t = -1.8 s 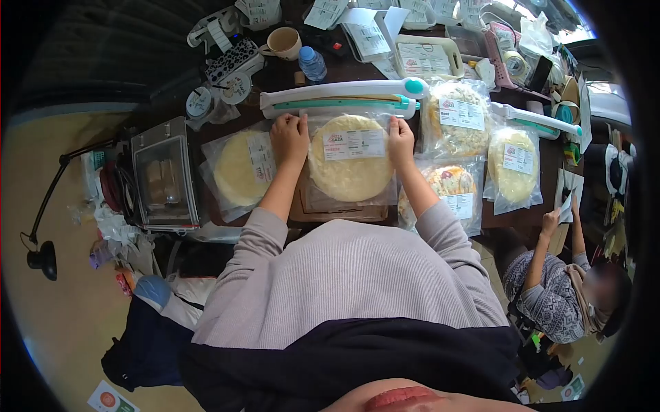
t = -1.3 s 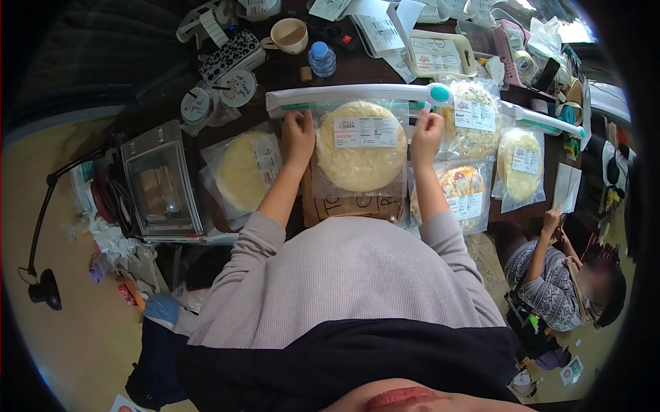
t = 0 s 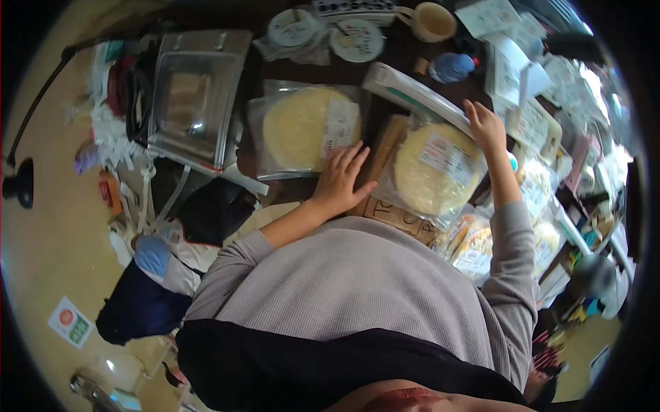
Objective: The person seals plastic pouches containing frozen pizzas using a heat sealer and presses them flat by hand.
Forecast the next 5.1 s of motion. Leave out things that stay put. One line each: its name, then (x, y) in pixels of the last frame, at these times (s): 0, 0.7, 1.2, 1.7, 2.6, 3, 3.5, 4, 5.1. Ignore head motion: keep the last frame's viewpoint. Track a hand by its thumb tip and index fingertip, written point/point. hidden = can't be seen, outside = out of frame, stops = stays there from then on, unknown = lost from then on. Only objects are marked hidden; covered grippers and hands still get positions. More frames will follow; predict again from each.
white and teal heat sealer: (433, 105) (442, 109) (442, 106) (434, 104) (470, 123) (470, 123) (470, 123) (470, 123) (464, 126)
bagged cheese pizza: (435, 170) (435, 170) (435, 170) (435, 170) (471, 221) (543, 267) (537, 256) stops
bagged cheese pizza: (309, 129) (309, 129) (313, 128) (313, 128) (360, 221) (440, 249) (474, 280) (432, 188) (442, 169)
left hand: (372, 183)/(366, 150) (271, 141)/(250, 131) (275, 158)/(271, 157) (274, 160)/(285, 161) (274, 263)/(296, 202) (413, 275)/(433, 245) (474, 293)/(482, 278) (422, 143)/(412, 139) (454, 196)/(471, 173)
right hand: (465, 103)/(472, 116) (472, 103)/(471, 115) (472, 104)/(473, 115) (477, 109)/(481, 111) (506, 264)/(506, 252) (552, 307)/(554, 300) (543, 277)/(545, 262) (489, 184)/(479, 185) (480, 116)/(477, 123)

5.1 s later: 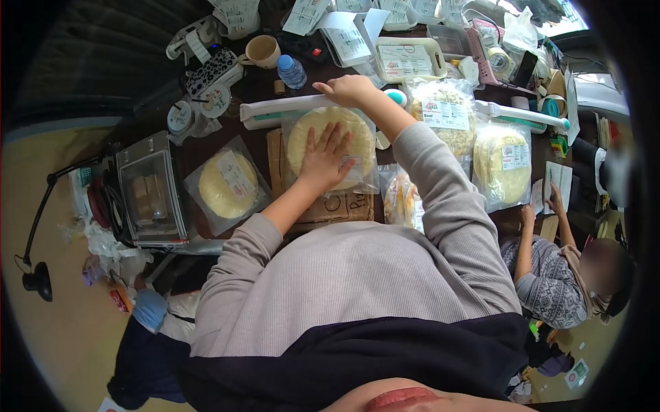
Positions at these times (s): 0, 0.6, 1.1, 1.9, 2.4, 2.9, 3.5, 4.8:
white and teal heat sealer: (320, 104) (329, 103) (337, 102) (339, 104) (334, 104) (336, 102) (331, 99) (331, 99)
bagged pizzas with colorful toppings: (404, 201) (404, 201) (404, 201) (404, 201) (404, 201) (404, 201) (404, 201) (430, 211)
left hand: (352, 162)/(349, 133) (339, 81)/(335, 75) (343, 79)/(336, 83) (346, 81)/(338, 72) (342, 80)/(338, 73) (341, 82)/(338, 73) (355, 153)/(363, 148) (424, 200)/(407, 195)
right hand: (316, 87)/(333, 94) (330, 90)/(339, 96) (335, 92)/(341, 98) (335, 87)/(341, 91) (335, 86)/(341, 91) (341, 83)/(342, 80) (468, 219)/(467, 216) (453, 211)/(448, 204)

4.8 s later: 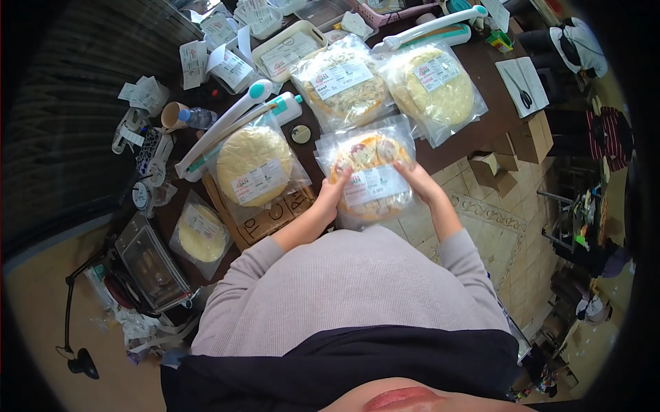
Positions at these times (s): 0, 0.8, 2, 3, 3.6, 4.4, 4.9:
bagged cheese pizza: (254, 165) (254, 165) (254, 165) (357, 178) (467, 91) (439, 85) (439, 85)
bagged cheese pizza: (202, 233) (202, 233) (202, 233) (202, 233) (200, 236) (206, 237) (260, 184)
bagged pizzas with colorful toppings: (371, 176) (347, 72) stops
left hand: (349, 168)/(345, 171) (321, 69)/(320, 80) (233, 214)/(225, 216) (204, 263)/(209, 257) (192, 266)/(195, 260) (151, 266)/(164, 253) (206, 177)/(216, 175)
right hand: (393, 163)/(394, 160) (364, 67)/(380, 48) (306, 183)/(309, 174) (416, 174)/(408, 177) (524, 102)/(509, 90) (420, 84)/(423, 70) (280, 134)/(276, 142)

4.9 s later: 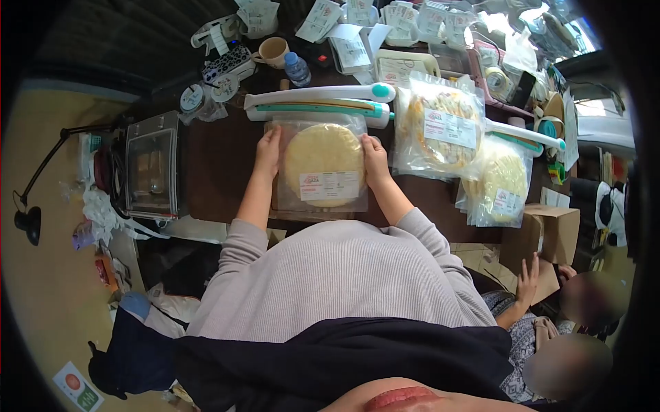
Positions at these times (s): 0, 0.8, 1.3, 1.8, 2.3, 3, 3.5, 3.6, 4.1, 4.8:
bagged cheese pizza: (324, 165) (320, 147) (321, 147) (317, 144) stops
left hand: (277, 125)/(286, 130) (278, 108)/(276, 116) (279, 108)/(276, 116) (338, 153)/(329, 121) (308, 187)/(312, 160) (276, 189)/(284, 174) (278, 187)/(278, 181) (277, 187)/(278, 181) (277, 187)/(276, 182) (281, 189)/(282, 184)
right hand: (365, 135)/(356, 139) (357, 112)/(355, 116) (364, 114)/(368, 113) (300, 85)/(323, 97) stops

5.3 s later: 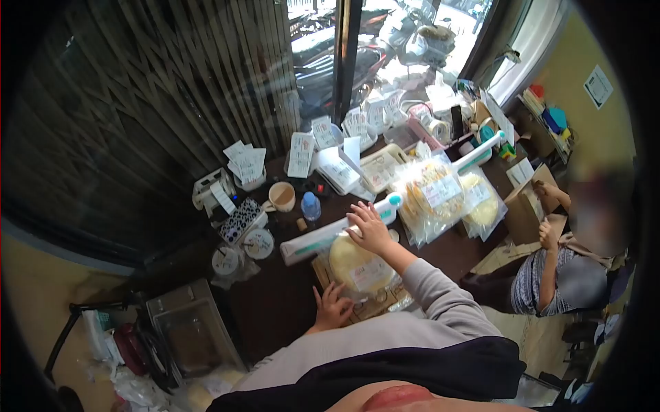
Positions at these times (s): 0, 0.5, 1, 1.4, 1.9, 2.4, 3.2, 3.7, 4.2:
bagged cheese pizza: (362, 263) (361, 258) (479, 230) (524, 201) (477, 204) stops
bagged cheese pizza: hidden (224, 313) (224, 313) (224, 313) (224, 313) (280, 313) (292, 321) (362, 282) (355, 264)
left hand: (352, 306)/(348, 303) (350, 302)/(346, 302) (369, 309)/(356, 304) (299, 345)/(296, 348) (290, 350)/(292, 347) (290, 348)/(295, 342) (284, 338)/(289, 331) (315, 262)/(321, 262) (314, 251)/(313, 260)
right hand: (349, 230)/(350, 213) (395, 266)/(395, 270) (506, 199)/(496, 197) (538, 186)/(529, 179) (499, 209)/(494, 208) (493, 205)/(494, 198) (371, 284)/(364, 277) (387, 241)/(382, 248) (372, 223)/(376, 230)

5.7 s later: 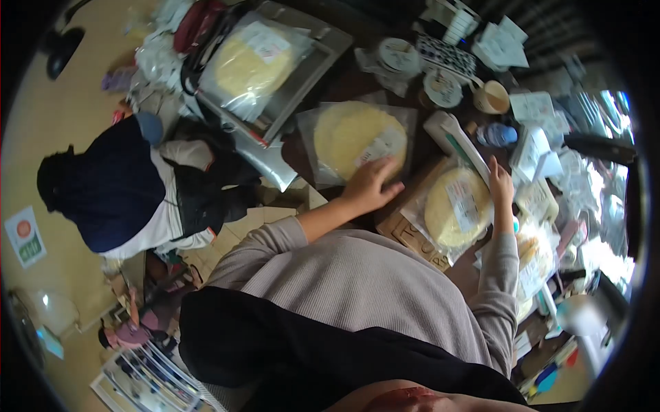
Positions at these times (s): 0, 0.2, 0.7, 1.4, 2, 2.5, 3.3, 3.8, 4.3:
white and teal heat sealer: (470, 157) (471, 154) (471, 153) (472, 160) (477, 164) (480, 167) (488, 175) stops
bagged cheese pizza: (457, 207) (457, 207) (457, 207) (457, 207) (457, 207) (457, 207) (457, 207) (467, 249) (482, 377)
bagged cheese pizzas: (254, 62) (254, 62) (253, 62) (257, 83) (382, 141) (380, 147) (380, 147) (380, 147) (386, 146)
left hand: (399, 189)/(395, 159) (260, 118)/(258, 120) (251, 94)/(255, 104) (232, 83)/(239, 93) (336, 156)/(334, 161) (315, 161)/(300, 152) (330, 156)/(332, 167) (326, 143)/(329, 147) (348, 153)/(341, 153)
right hand: (493, 158)/(491, 165) (493, 158)/(492, 168) (494, 158)/(492, 167) (493, 158)/(492, 172) (494, 159)/(493, 170) (495, 161)/(495, 169) (451, 254)/(452, 261) (480, 291)/(482, 282) (495, 397)/(505, 384)

